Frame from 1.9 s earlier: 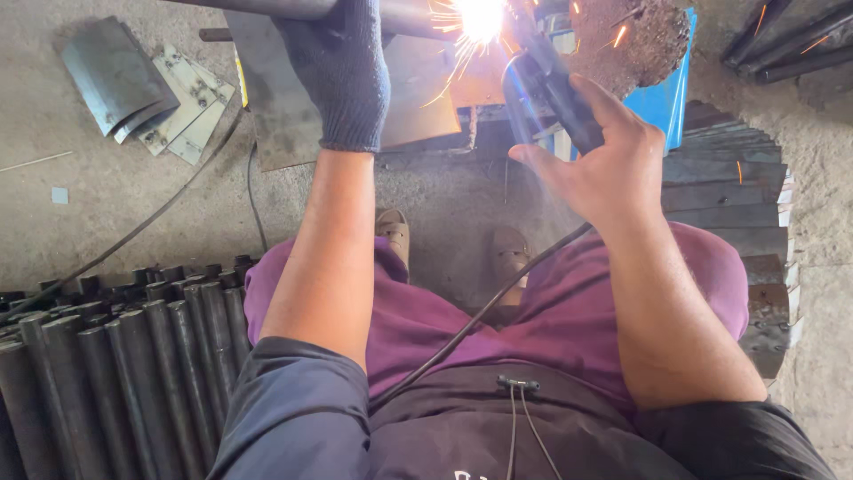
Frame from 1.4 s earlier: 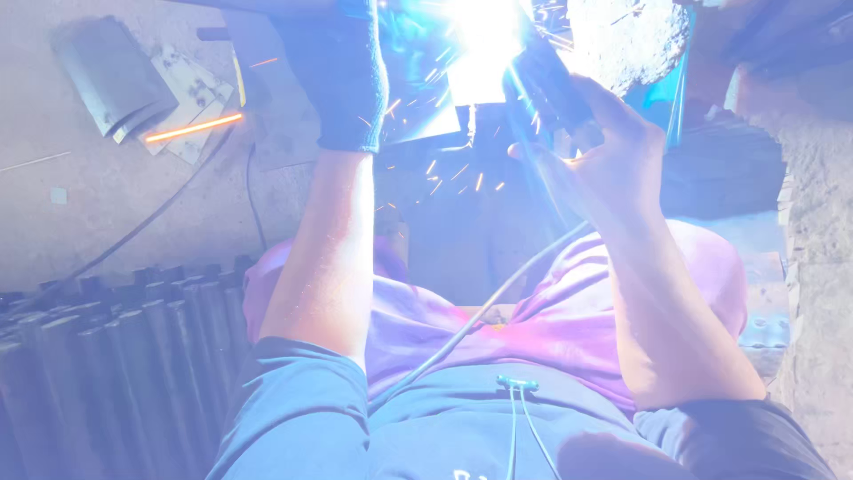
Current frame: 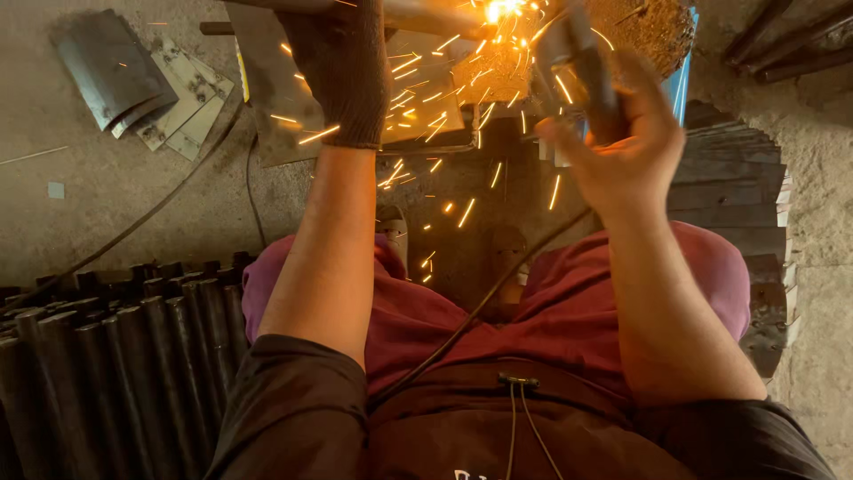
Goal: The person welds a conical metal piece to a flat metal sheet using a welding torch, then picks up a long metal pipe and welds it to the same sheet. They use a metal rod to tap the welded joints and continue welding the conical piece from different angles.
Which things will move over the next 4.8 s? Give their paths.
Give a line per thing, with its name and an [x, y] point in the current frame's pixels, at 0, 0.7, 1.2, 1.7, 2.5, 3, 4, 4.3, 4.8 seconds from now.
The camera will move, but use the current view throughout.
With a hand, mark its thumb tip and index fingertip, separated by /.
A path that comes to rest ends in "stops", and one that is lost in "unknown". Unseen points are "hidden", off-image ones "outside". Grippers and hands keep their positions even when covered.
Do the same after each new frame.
steel pipe with welded metal sheet: [400, 12] [403, 7] [397, 4] [393, 5] [380, 6] outside [364, 41] stops
black welding electrode holder: [586, 73] [593, 81] [522, 119] [528, 118] [542, 98] [556, 89] [636, 83] stops
left hand: outside outside outside outside outside outside [278, 127]/[276, 128] [279, 127]/[285, 138] [273, 136]/[279, 132]
right hand: [560, 107]/[619, 43] [597, 118]/[618, 78] [542, 151]/[535, 113] [525, 142]/[530, 110] [552, 130]/[558, 86] [580, 115]/[586, 72] [611, 112]/[646, 91] [603, 123]/[639, 99] [599, 121]/[631, 101]

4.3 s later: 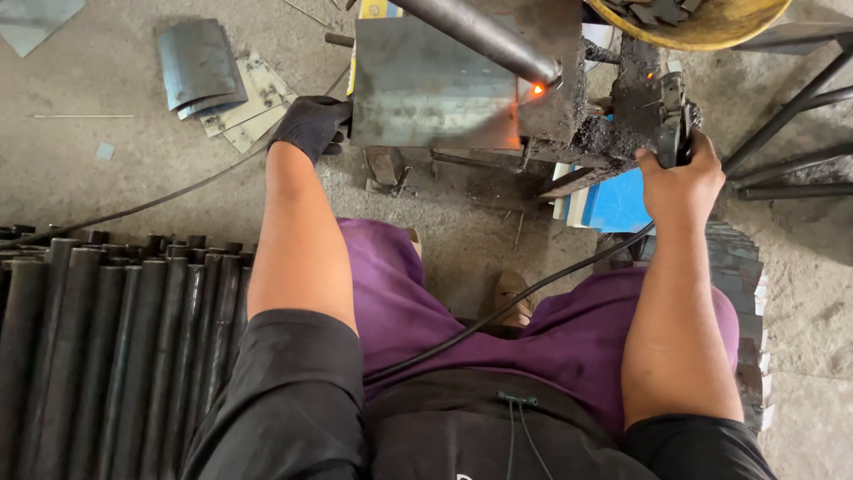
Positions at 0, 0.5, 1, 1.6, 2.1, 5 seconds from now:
steel pipe with welded metal sheet: [480, 36] [480, 36] [480, 36] [480, 36] [480, 36] [470, 51]
black welding electrode holder: [673, 125] [673, 126] [671, 129] [659, 143] [653, 148] [572, 160]
left hand: [353, 105]/[353, 117] [345, 112]/[348, 111] [344, 109]/[338, 104] [372, 103]/[370, 99] [349, 133]/[343, 130] outside
right hand: [643, 154]/[677, 139] [640, 152]/[669, 140] [640, 157]/[668, 146] [627, 168]/[661, 150] [620, 169]/[663, 148] [552, 192]/[596, 137]

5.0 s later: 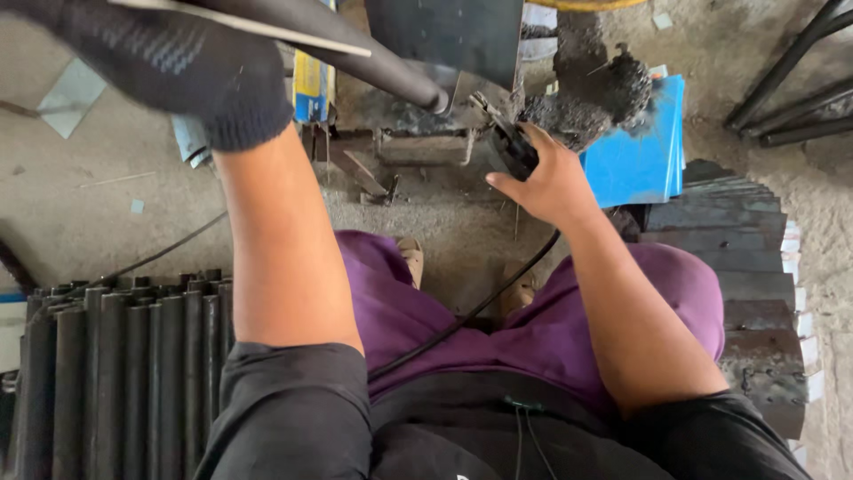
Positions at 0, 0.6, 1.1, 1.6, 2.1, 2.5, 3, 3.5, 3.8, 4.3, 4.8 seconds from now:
steel pipe with welded metal sheet: [373, 63] [340, 78] [328, 72] [342, 77] [355, 82] [349, 85] [365, 88] [366, 88] [369, 91] [384, 79] [420, 70]
black welding electrode holder: [509, 144] [492, 131] [497, 126] [502, 130] [507, 118] [503, 122] [501, 127] [520, 112] [637, 100] [784, 126] [773, 132]
thin welding rod: [253, 27] [241, 101] [237, 92] [234, 105] [221, 112] [219, 105] [228, 106] [261, 100] [289, 93] [303, 67] [351, 30]
left hand: [123, 23]/outside [192, 82]/[85, 118] [197, 86]/[84, 137] [202, 94]/[92, 136] [114, 156]/[123, 114] [150, 145]/[105, 119] [130, 154]/[104, 119] [140, 147]/[94, 115] [161, 129]/[86, 115] outside outside
right hand: [494, 178]/[529, 117] [475, 165]/[510, 109] [488, 162]/[496, 112] [489, 168]/[516, 106] [483, 157]/[517, 101] [485, 163]/[516, 105] [485, 166]/[515, 108] [502, 147]/[526, 102] [646, 144]/[630, 72] [811, 136]/[778, 111] [793, 135]/[761, 123]

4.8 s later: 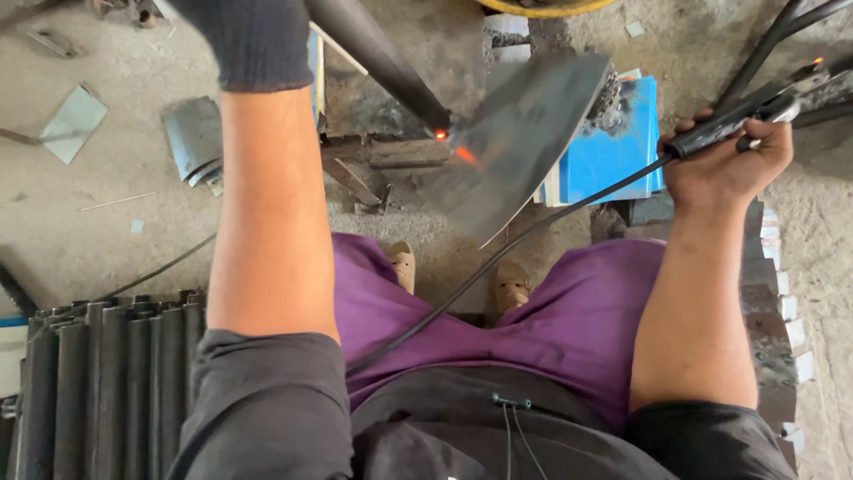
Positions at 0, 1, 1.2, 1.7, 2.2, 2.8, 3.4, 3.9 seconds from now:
steel pipe with welded metal sheet: [400, 80] [450, 106] [467, 94] [429, 95] stops
black welding electrode holder: [740, 117] [670, 111] [641, 105] [612, 89] [585, 138] [591, 115] [581, 120] [586, 162]
thin welding rod: [333, 47] [401, 157] [353, 67] [318, 223] [489, 221] [503, 122] [466, 125] [516, 93]
left hand: outside [423, 144]/[425, 104] [418, 86]/[422, 95] [329, 176]/[346, 179] [513, 193]/[511, 217] [493, 149]/[495, 130] [462, 148]/[464, 140] [414, 113]/[409, 105]
right hand: [758, 119]/[728, 110] [671, 116]/[660, 106] [635, 117]/[634, 96] [585, 115]/[622, 81] [561, 154]/[606, 112] [571, 152]/[577, 153] [565, 155]/[574, 150] [568, 188]/[571, 154]

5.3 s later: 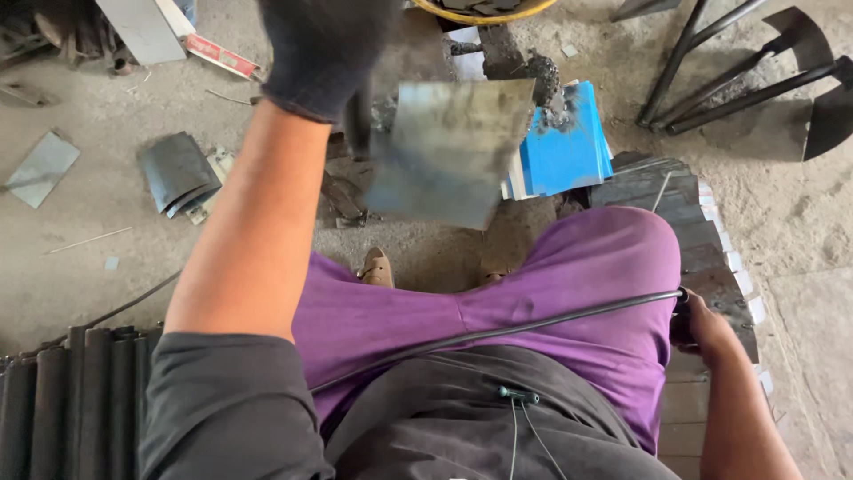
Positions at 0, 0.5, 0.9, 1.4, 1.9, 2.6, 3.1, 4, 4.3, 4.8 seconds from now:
steel pipe with welded metal sheet: hidden [434, 166] [434, 202] [442, 218] [447, 233] [450, 240] [451, 238] [447, 228] [445, 216] [445, 212]
thin welding rod: [661, 193] [552, 219] stops
right hand: [690, 292]/[674, 304] [765, 255]/[764, 254] [620, 258]/[629, 249] [622, 248]/[628, 239] [609, 242]/[616, 236] [605, 239]/[609, 233] stops

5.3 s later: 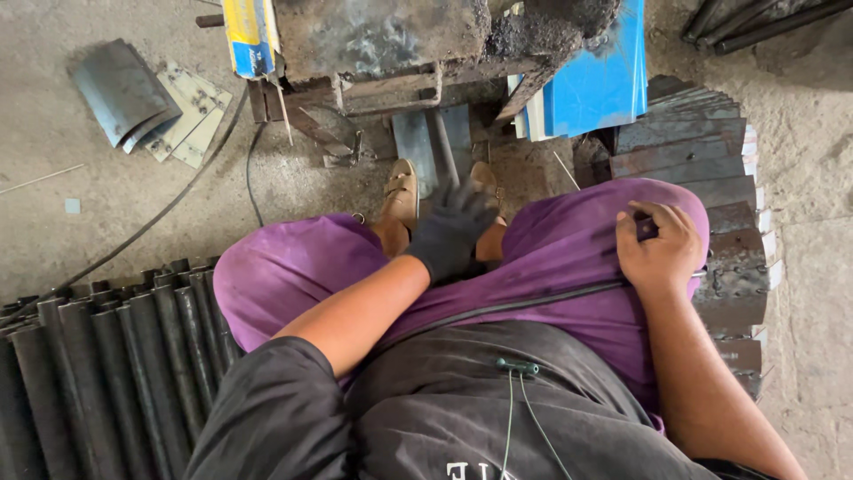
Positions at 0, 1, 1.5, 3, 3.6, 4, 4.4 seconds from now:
left hand: [488, 257]/[491, 206] [483, 265]/[500, 234] [487, 267]/[500, 238] [428, 168]/[415, 176] [463, 203]/[459, 207] [469, 199]/[466, 203] [470, 189]/[428, 165]

